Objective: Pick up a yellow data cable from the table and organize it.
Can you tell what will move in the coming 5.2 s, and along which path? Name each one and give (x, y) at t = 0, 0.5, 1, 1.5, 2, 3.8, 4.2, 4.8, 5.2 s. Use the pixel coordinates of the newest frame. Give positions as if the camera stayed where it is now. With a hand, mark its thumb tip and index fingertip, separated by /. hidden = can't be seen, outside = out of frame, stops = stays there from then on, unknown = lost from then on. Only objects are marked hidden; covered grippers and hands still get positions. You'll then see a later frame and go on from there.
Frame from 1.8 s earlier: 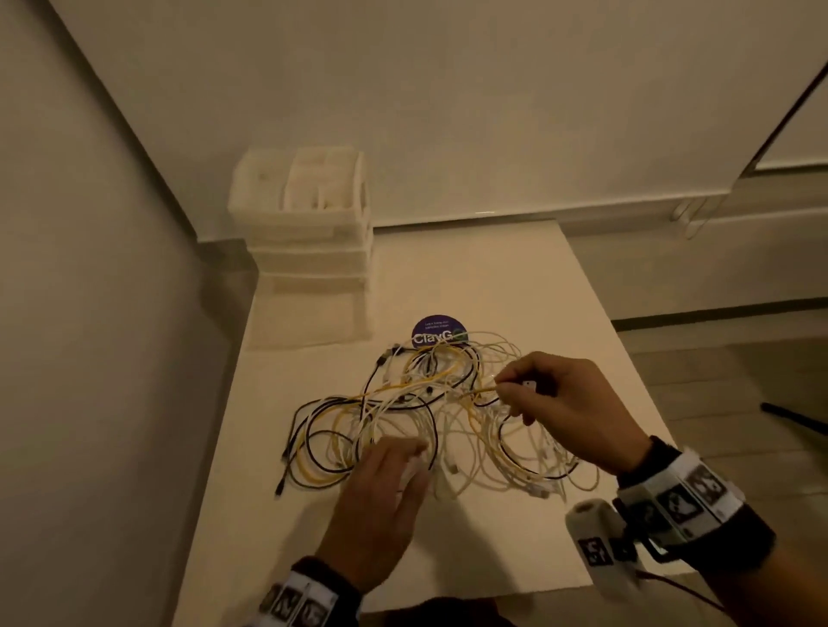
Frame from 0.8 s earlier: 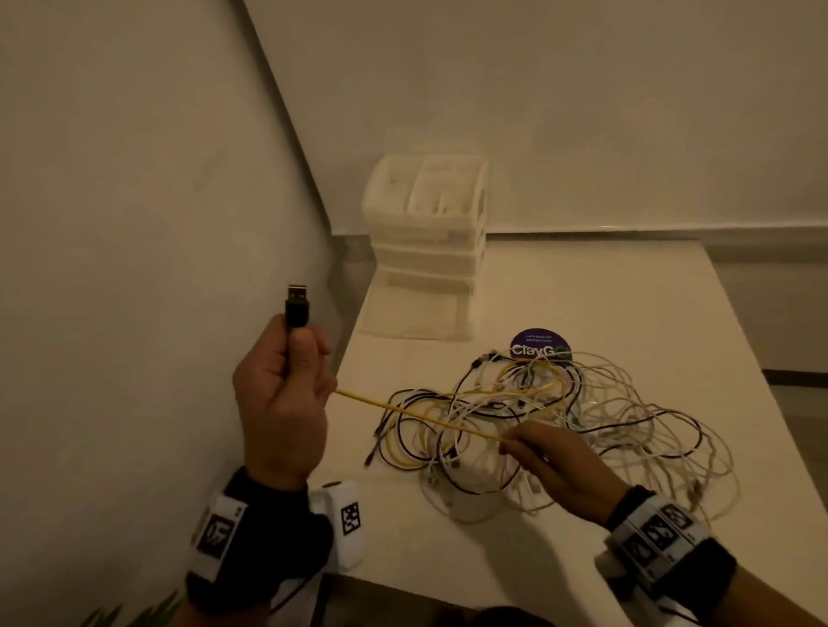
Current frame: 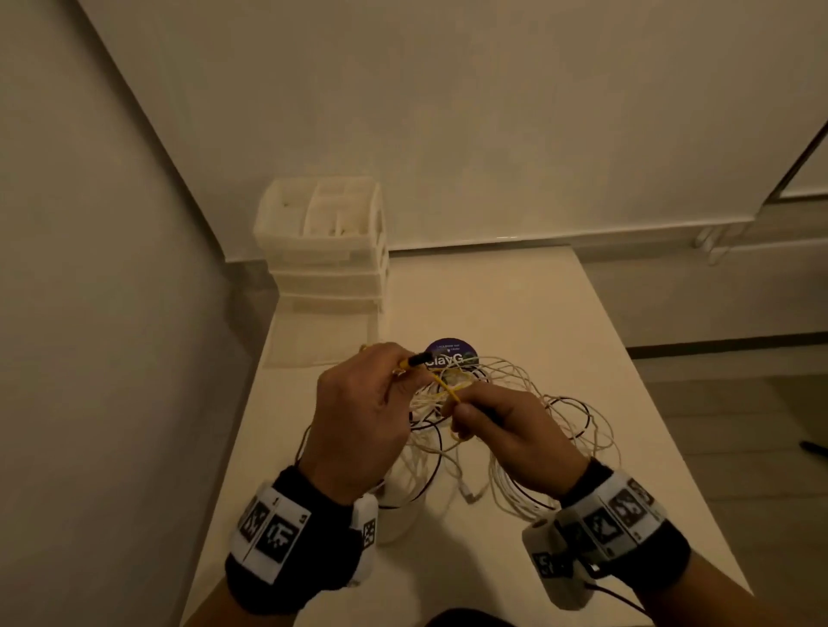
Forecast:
yellow USB cable with black plug: (432, 376) (357, 338) (432, 371) (417, 342) (374, 347) hidden (238, 571) (288, 569) (300, 621)
left hand: (423, 365)/(416, 369) (298, 296)/(294, 302) (458, 373)/(462, 335) (448, 358)/(443, 367) (355, 296)/(333, 254) unknown
right hand: (459, 405)/(444, 416) (436, 411)/(424, 414) (453, 400)/(435, 400) (456, 392)/(440, 388) (471, 399)/(458, 402) unknown

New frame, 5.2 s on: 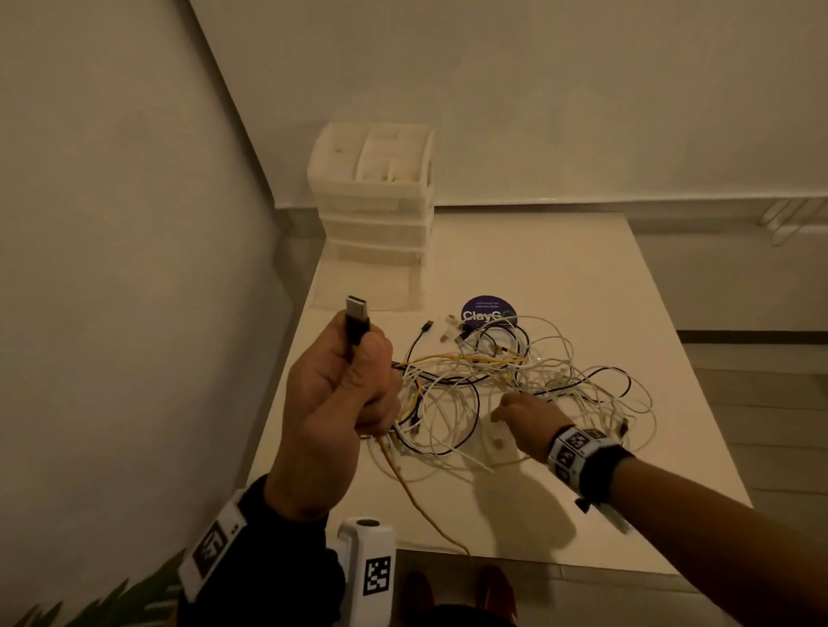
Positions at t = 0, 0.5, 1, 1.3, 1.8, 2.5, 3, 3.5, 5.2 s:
yellow USB cable with black plug: (388, 459) (408, 442) (465, 389) (490, 384) (430, 365) (468, 313) (359, 376) (462, 326) (360, 378)
white USB cable: (502, 416) (488, 411) (542, 292) (498, 283) (439, 320) (498, 315) (419, 311) (487, 326) (411, 267)
left hand: (386, 341)/(379, 382) (393, 343)/(390, 375) (455, 257)/(470, 289) (510, 261)/(514, 270) (380, 213)/(414, 256) (484, 314)/(476, 333) (341, 246)/(360, 277) (482, 318)/(489, 329) (365, 224)/(363, 200)
right hand: (515, 418)/(491, 412) (496, 413)/(472, 411) (543, 232)/(523, 230) (498, 269)/(498, 294) (481, 368)/(473, 389) (505, 303)/(496, 344) (491, 361)/(484, 388) (486, 315)/(479, 349) (504, 341)/(507, 378)

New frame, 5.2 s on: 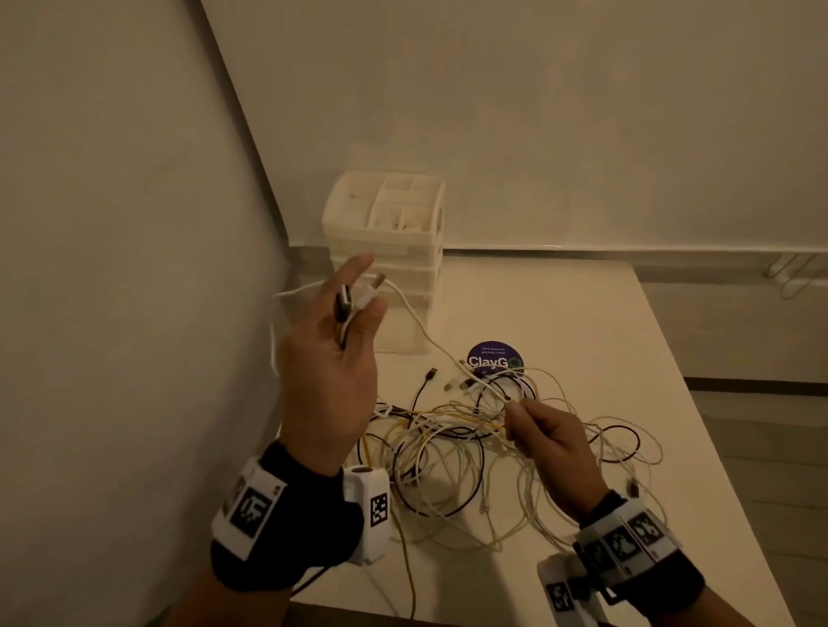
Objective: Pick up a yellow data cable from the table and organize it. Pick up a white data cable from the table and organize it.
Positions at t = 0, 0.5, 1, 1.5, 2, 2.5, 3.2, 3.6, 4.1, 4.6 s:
yellow USB cable with black plug: (366, 450) (331, 474) (295, 499) (258, 525) (283, 513) (281, 470) (332, 443) (396, 436) (400, 472) (337, 422)
white USB cable: (420, 330) (378, 385) (328, 450) (267, 528) (291, 519) (292, 473) (335, 448) (401, 436) (405, 465) (340, 415)
black USB cable: (417, 414) (417, 414) (417, 414) (417, 414) (417, 414) (415, 410) (455, 351) (462, 323) (426, 385) (390, 398)

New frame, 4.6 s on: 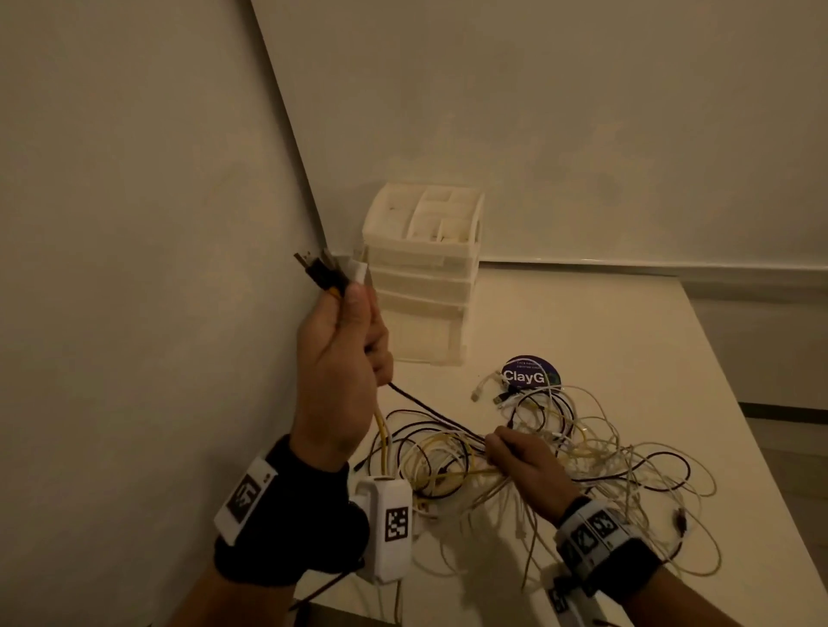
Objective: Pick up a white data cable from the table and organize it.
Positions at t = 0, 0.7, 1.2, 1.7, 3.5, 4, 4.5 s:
yellow USB cable with black plug: (382, 433) (477, 348) (384, 415) (489, 336) (313, 520) (318, 527) (438, 516)
white USB cable: (384, 427) (507, 330) (346, 274) hidden (326, 520) (322, 527) (443, 518)
black USB cable: (427, 410) (531, 355) (429, 329) (506, 340) (313, 530) (286, 547) (445, 528)
left hand: (360, 287)/(380, 320) (508, 340)/(514, 326) (356, 278)/(367, 301) (517, 345)/(523, 321) (325, 370)/(319, 416) (293, 405)/(293, 459) (446, 379)/(439, 421)
right hand: (487, 435)/(497, 463) (538, 368)/(515, 393) (525, 410)/(526, 435) (536, 360)/(547, 381) (579, 604)/(543, 567) (327, 555)/(333, 568) outside

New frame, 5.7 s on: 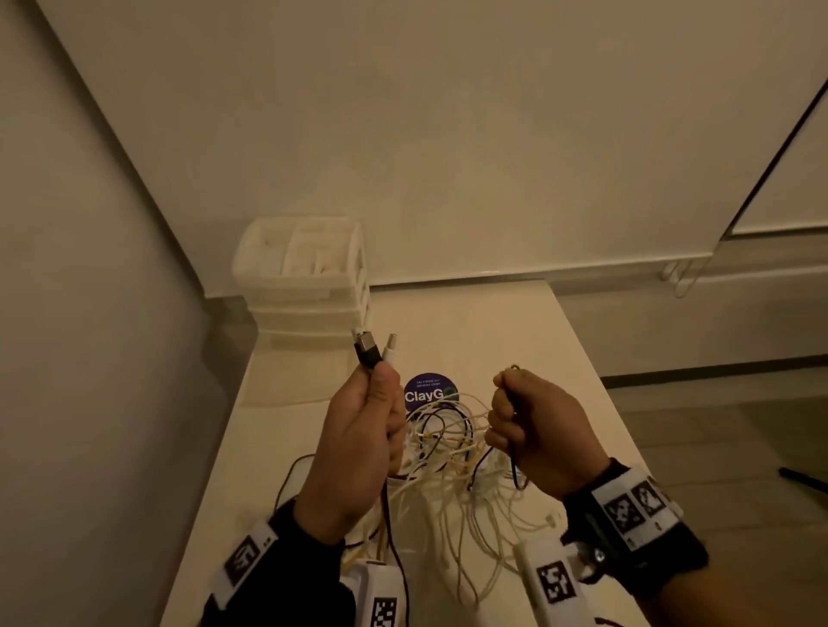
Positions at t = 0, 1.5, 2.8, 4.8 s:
yellow USB cable with black plug: (379, 524) (383, 421) (358, 373) (274, 488)
white USB cable: (389, 356) (412, 413) (391, 355) (254, 317)
black USB cable: (388, 517) (388, 427) (367, 375) (282, 478)
black USB cable: (515, 433) (411, 430) (407, 398) (337, 340)
left hand: (387, 363)/(389, 404) (418, 442)/(423, 421) (395, 380)/(396, 390) (270, 324)/(272, 323)
right hand: (505, 372)/(497, 383) (428, 425)/(441, 463) (433, 403)/(410, 417) (460, 433)/(455, 459)

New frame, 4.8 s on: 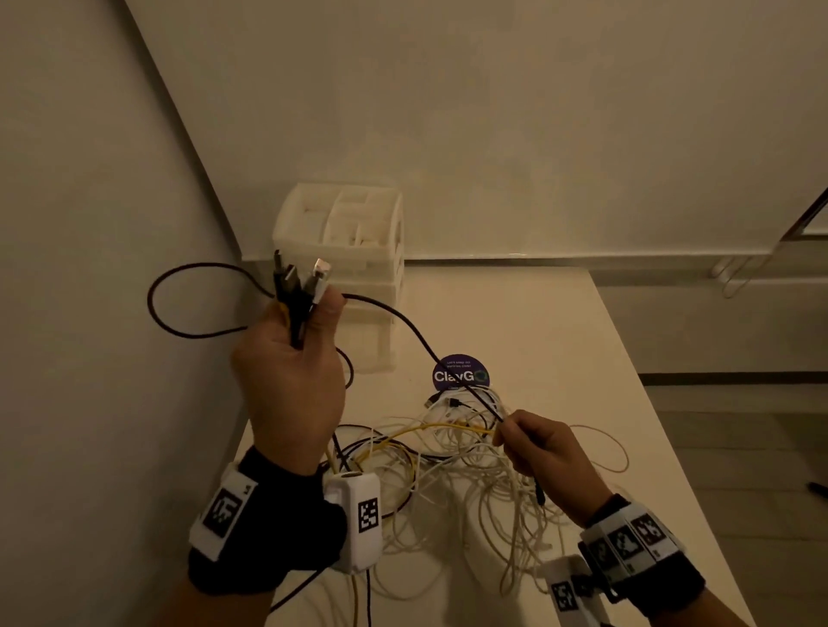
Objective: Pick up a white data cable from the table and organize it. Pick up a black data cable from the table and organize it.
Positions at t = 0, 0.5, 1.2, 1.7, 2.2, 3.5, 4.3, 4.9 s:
yellow USB cable with black plug: (331, 459) hidden hidden (190, 626) (185, 598) (196, 557) (397, 380) (388, 512)
white USB cable: (317, 284) hidden hidden (142, 440) (128, 416) (218, 374) (411, 353) hidden
black USB cable: (339, 450) hidden hidden outside (195, 599) (198, 571) (402, 530) (394, 519)
black USB cable: (395, 314) hidden hidden outside (208, 622) (222, 572) (421, 536) (407, 525)
thin black cable: (388, 468) (388, 468) (388, 468) (388, 468) (388, 468) (418, 418) (434, 409) (419, 466)

